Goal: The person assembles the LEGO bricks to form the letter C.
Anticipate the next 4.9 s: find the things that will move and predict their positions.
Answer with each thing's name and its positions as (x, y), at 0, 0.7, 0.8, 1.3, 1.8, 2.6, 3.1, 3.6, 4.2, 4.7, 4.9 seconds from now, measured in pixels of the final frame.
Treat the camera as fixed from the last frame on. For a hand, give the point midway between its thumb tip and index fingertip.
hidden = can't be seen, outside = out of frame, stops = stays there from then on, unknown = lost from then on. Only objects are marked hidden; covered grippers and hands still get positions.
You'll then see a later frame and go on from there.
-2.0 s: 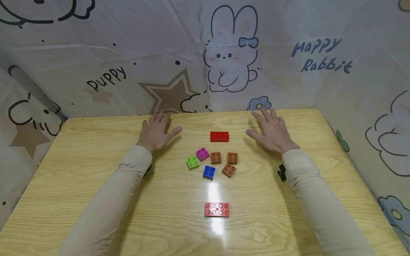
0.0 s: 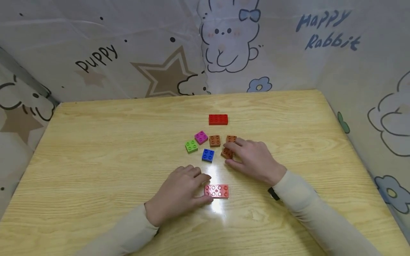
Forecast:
brown square brick: (227, 153) (228, 153) (229, 156) (232, 175) (230, 187) (229, 190) stops
left hand: (211, 188) (210, 192) (210, 192) (210, 192) (210, 192) (210, 193) (210, 193) (210, 193) (210, 192) (208, 177) (203, 167)
right hand: (225, 153) (225, 154) (226, 156) (229, 174) (227, 185) (227, 188) stops

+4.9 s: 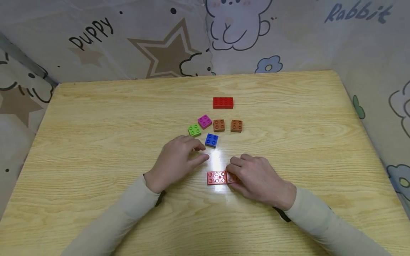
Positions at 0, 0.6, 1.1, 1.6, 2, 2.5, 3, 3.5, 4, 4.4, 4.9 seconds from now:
lime green square brick: (194, 131) (194, 131) (194, 131) (195, 129) (194, 129) (194, 130) (194, 140) (198, 156) (203, 169) (206, 174) (206, 175)
left hand: (206, 154) (198, 139) (196, 133) (197, 130) (197, 131) (196, 132) (197, 141) (201, 156) (206, 170) (208, 175) (209, 175)

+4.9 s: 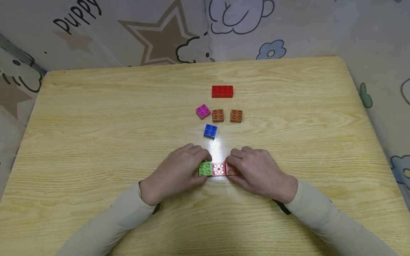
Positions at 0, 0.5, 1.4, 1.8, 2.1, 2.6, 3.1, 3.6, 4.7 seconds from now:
left hand: (208, 168) (207, 170) (208, 169) (211, 170) (214, 162) (205, 138) (200, 122) (201, 110) (201, 116)

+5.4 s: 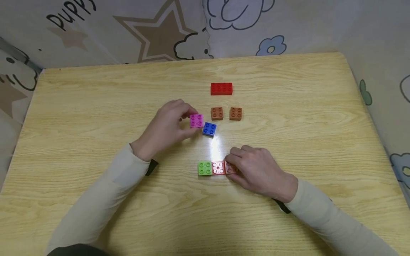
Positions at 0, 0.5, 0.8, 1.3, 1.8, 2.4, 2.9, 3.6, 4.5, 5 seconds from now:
magenta square brick: (196, 121) (198, 147) (201, 161) (204, 166) stops
left hand: (198, 124) (200, 149) (203, 162) (204, 168) stops
right hand: (229, 168) (228, 168) (228, 168) (228, 168) (228, 168) (228, 168) (218, 167) (207, 169) (227, 167) (226, 168)

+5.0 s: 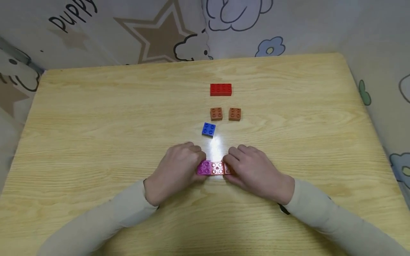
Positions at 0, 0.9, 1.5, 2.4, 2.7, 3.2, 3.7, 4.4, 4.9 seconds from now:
blue square brick: (208, 129) (208, 129) (208, 130) (204, 131) (203, 136) (203, 146) (203, 158) (204, 165) (204, 165)
left hand: (204, 169) (204, 132) (210, 129) (205, 133) (204, 137) (205, 149) (206, 161) (204, 167) (205, 168)

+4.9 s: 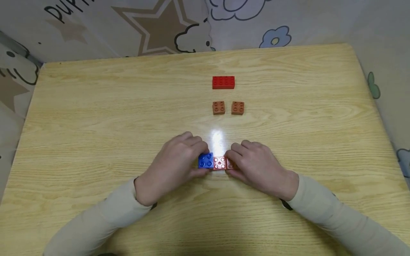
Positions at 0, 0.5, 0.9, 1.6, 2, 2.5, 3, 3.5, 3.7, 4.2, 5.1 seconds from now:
brown square brick: (218, 107) (218, 107) (218, 107) (218, 107) (218, 107) (218, 107) (218, 107) (218, 107) (219, 107) (217, 108) (207, 133)
left hand: (207, 163) (207, 165) (209, 164) (208, 165) (208, 165) (211, 155) (211, 117) (219, 108) (220, 109) (219, 112) (211, 135)

